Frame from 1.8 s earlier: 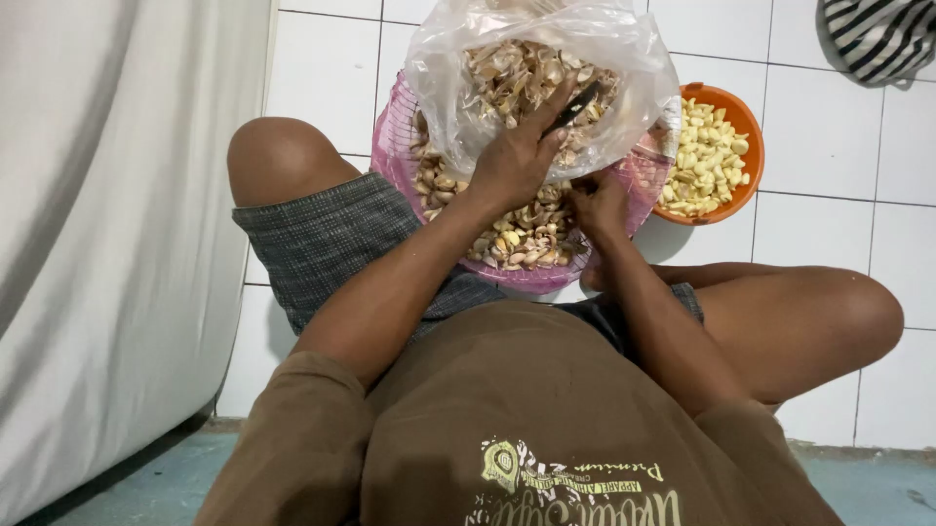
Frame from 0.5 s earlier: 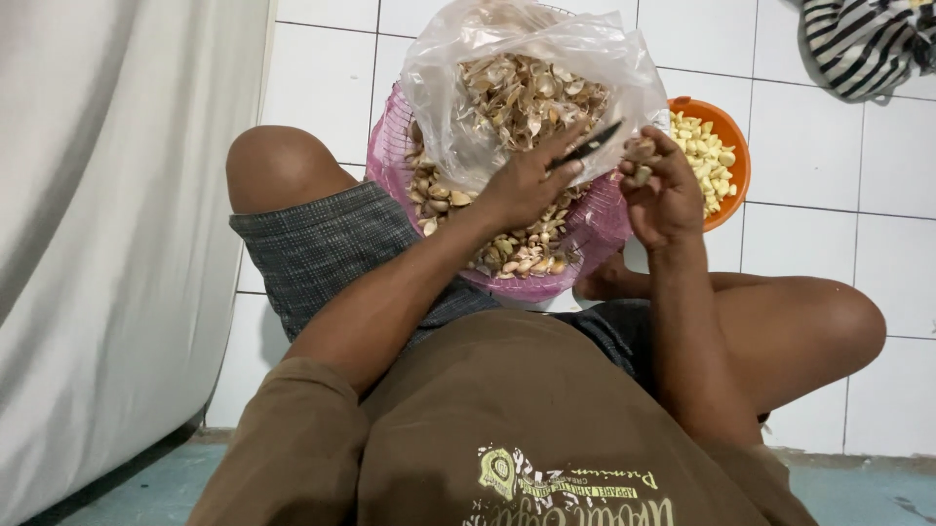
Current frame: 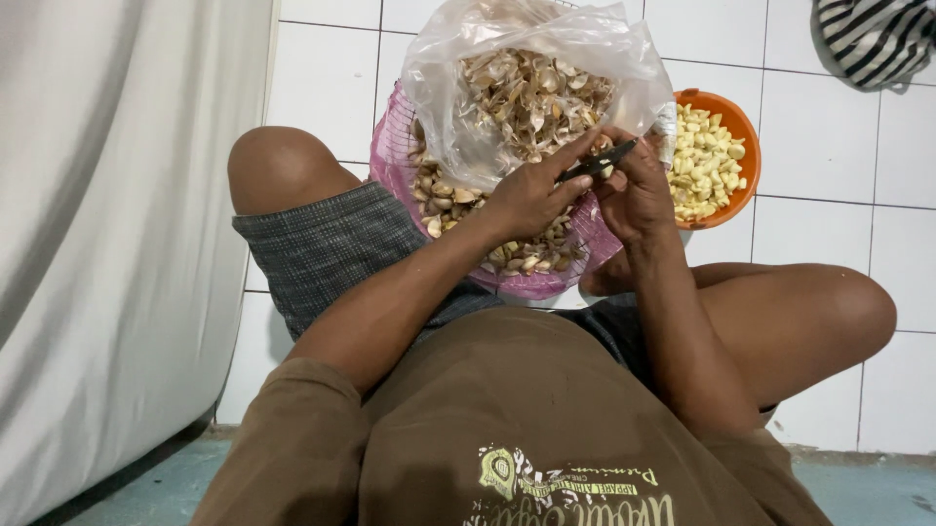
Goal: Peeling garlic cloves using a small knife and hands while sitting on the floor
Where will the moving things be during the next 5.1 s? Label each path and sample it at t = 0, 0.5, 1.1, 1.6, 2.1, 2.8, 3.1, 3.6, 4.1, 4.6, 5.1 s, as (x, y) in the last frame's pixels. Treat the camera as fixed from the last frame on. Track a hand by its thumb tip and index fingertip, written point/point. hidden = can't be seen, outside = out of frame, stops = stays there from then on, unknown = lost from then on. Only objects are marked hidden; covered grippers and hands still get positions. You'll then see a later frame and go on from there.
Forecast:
small black knife: (597, 161) (596, 150) (601, 140) (584, 119) (572, 119) (595, 140) (592, 133) (584, 130) (591, 146) (588, 150) (565, 113)
handful of garlic cloves: (608, 159) (596, 166) (603, 168) (587, 155) (594, 145) (594, 153) (590, 156) (588, 152) (592, 162) (590, 154) (587, 149)
left hand: (587, 181)/(596, 131) (577, 171)/(591, 137) (583, 163)/(592, 136) (565, 143)/(573, 115) (565, 132)/(560, 89) (579, 162)/(588, 119) (574, 152)/(587, 122) (574, 144)/(566, 92) (569, 166)/(585, 132) (577, 165)/(584, 122) (557, 140)/(567, 107)
right hand: (613, 146)/(606, 128) (595, 152)/(602, 144) (624, 127)/(601, 137) (590, 146)/(585, 131) (601, 144)/(600, 119) (600, 140)/(600, 125) (595, 144)/(598, 131) (592, 143)/(595, 123) (593, 140)/(593, 130) (595, 136)/(591, 125) (593, 141)/(586, 122)

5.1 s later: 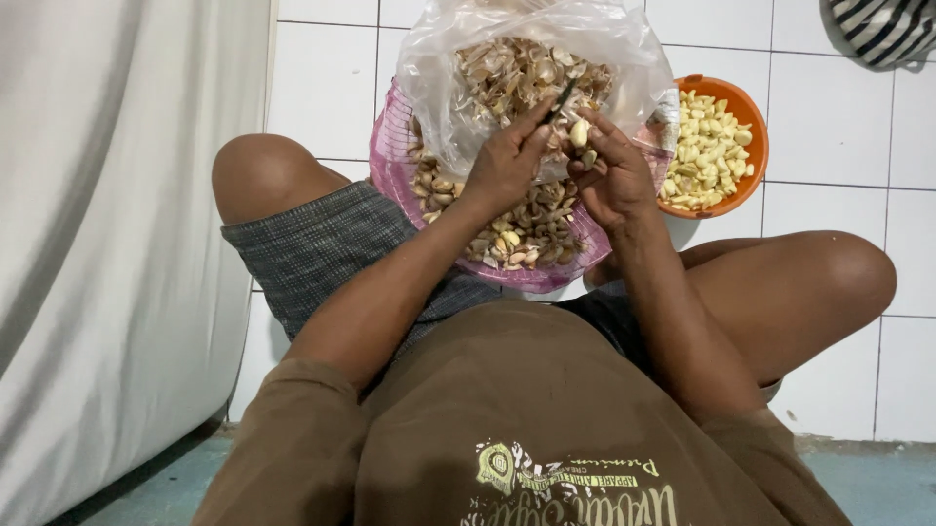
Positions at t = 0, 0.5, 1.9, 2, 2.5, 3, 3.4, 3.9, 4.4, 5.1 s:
small black knife: (557, 105) (577, 126) (569, 116) (567, 119) (554, 115) (521, 118) (537, 102) (545, 112) (552, 111) (522, 102)
handful of garlic cloves: (582, 142) (583, 147) (581, 128) (577, 131) (564, 148) (562, 147) (561, 151) (557, 146) (559, 145) (564, 138)
left hand: (550, 134)/(559, 100) (560, 149)/(572, 113) (554, 140)/(566, 112) (553, 140)/(566, 113) (568, 155)/(555, 122) (554, 139)/(553, 125) (542, 136)/(542, 123) (553, 147)/(539, 145) (552, 144)/(542, 143) (544, 128)/(547, 117)
right hand: (588, 133)/(581, 114) (587, 132)/(585, 113) (568, 134)/(581, 110) (564, 138)/(578, 116) (564, 137)/(570, 135) (564, 142)/(566, 133) (558, 137)/(561, 126) (561, 134)/(561, 140) (561, 137)/(559, 144) (585, 117)/(577, 125)

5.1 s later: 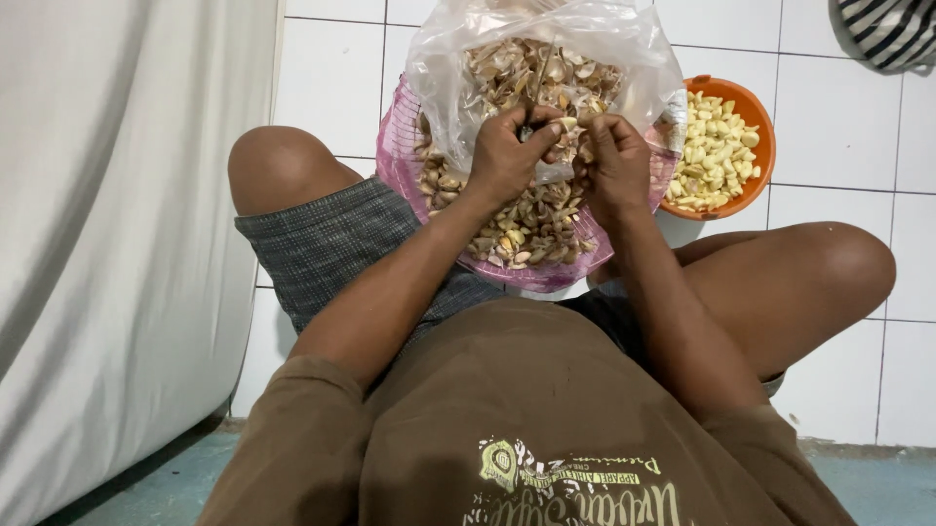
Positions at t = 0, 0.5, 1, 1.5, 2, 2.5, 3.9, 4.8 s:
small black knife: (532, 99) (541, 99) (524, 103) (553, 106) (553, 104) (554, 103) (552, 96) (563, 121)
handful of garlic cloves: (573, 136) (570, 132) (572, 130) (573, 138) (563, 141) (581, 134) (594, 138) (580, 147)
left hand: (554, 125)/(557, 114) (567, 135)/(558, 114) (552, 127)/(547, 118) (565, 134)/(557, 127) (558, 131)/(553, 127) (557, 117)/(534, 66) (549, 116)/(536, 64) (557, 153)/(563, 117)
right hand: (595, 115)/(587, 123) (562, 130)/(577, 127) (570, 129)/(569, 119) (563, 132)/(578, 120) (554, 148)/(559, 128) (583, 128)/(584, 117) (599, 131)/(587, 106) (582, 132)/(578, 116)

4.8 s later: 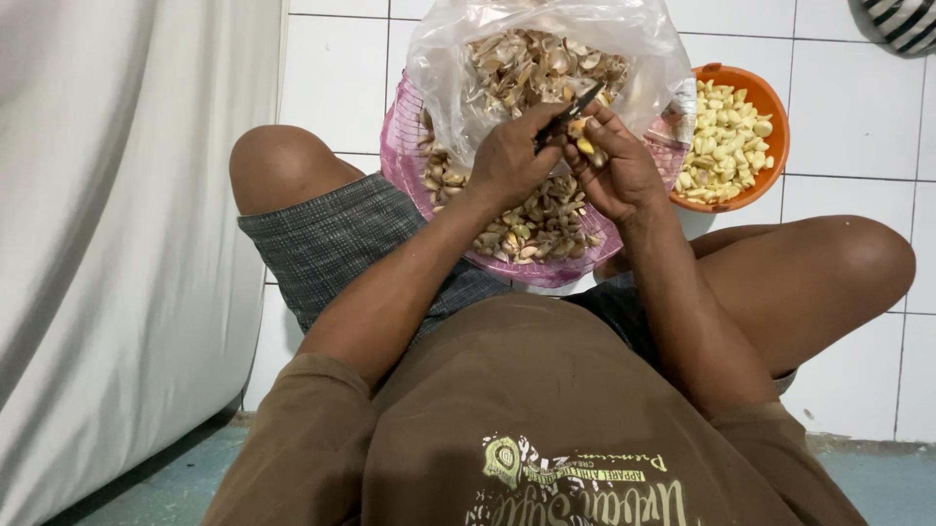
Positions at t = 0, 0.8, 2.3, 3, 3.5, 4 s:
small black knife: (567, 114) (589, 134) (572, 102) (566, 91) (584, 115) (557, 76)
left hand: (561, 147)/(567, 111) (587, 148)/(579, 92) (570, 114)/(543, 55) (565, 106)/(566, 73) (577, 129)/(567, 77) (548, 98)/(545, 59)
right hand: (586, 125)/(583, 108) (584, 122)/(578, 105) (580, 123)/(589, 114) (602, 111)/(584, 102) (597, 121)/(586, 94) (583, 128)/(591, 94)

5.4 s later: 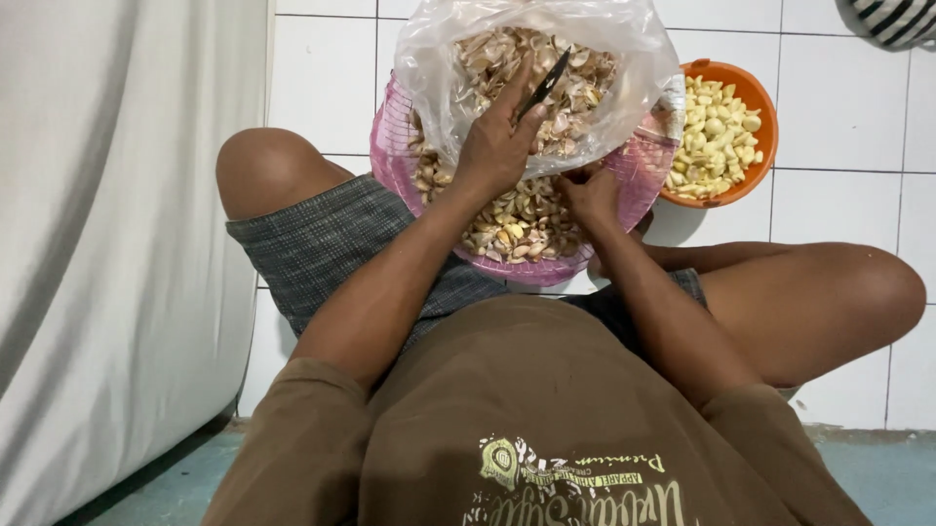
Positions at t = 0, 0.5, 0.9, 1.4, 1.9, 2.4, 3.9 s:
small black knife: (544, 85) (547, 90) (560, 118) (570, 145) (577, 122) (586, 127) (580, 109)
handful of garlic cloves: hidden (604, 173) (590, 179) (590, 175) (584, 174) (593, 137) (586, 121)
left hand: (543, 104)/(524, 54) (546, 105)/(532, 57) (574, 139)/(564, 113) (580, 146)/(584, 158) (578, 140)/(595, 134) (575, 150)/(581, 106) (568, 130)/(567, 87)
right hand: (555, 179)/(563, 176) (617, 166)/(613, 161) (592, 170)/(603, 171) (605, 168)/(606, 164) (598, 166)/(586, 163) (580, 137)/(591, 115) (591, 120)/(592, 107)

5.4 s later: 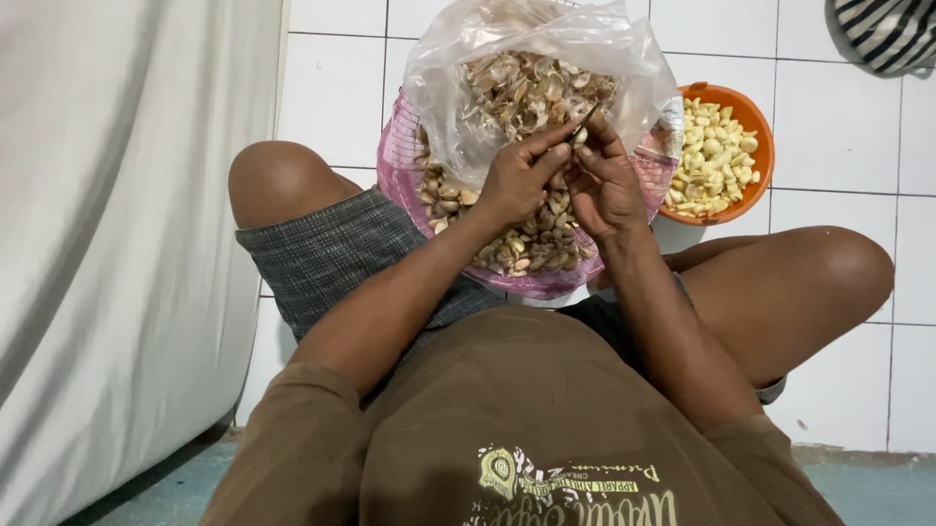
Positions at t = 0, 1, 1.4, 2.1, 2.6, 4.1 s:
small black knife: (576, 129) (583, 150) (573, 120) (580, 137) (576, 126) (577, 139)
left hand: (564, 145)/(575, 120) (571, 169)/(582, 126) (558, 138)/(564, 110) (563, 148)/(575, 122) (557, 137)/(568, 117) (565, 152)/(575, 128)

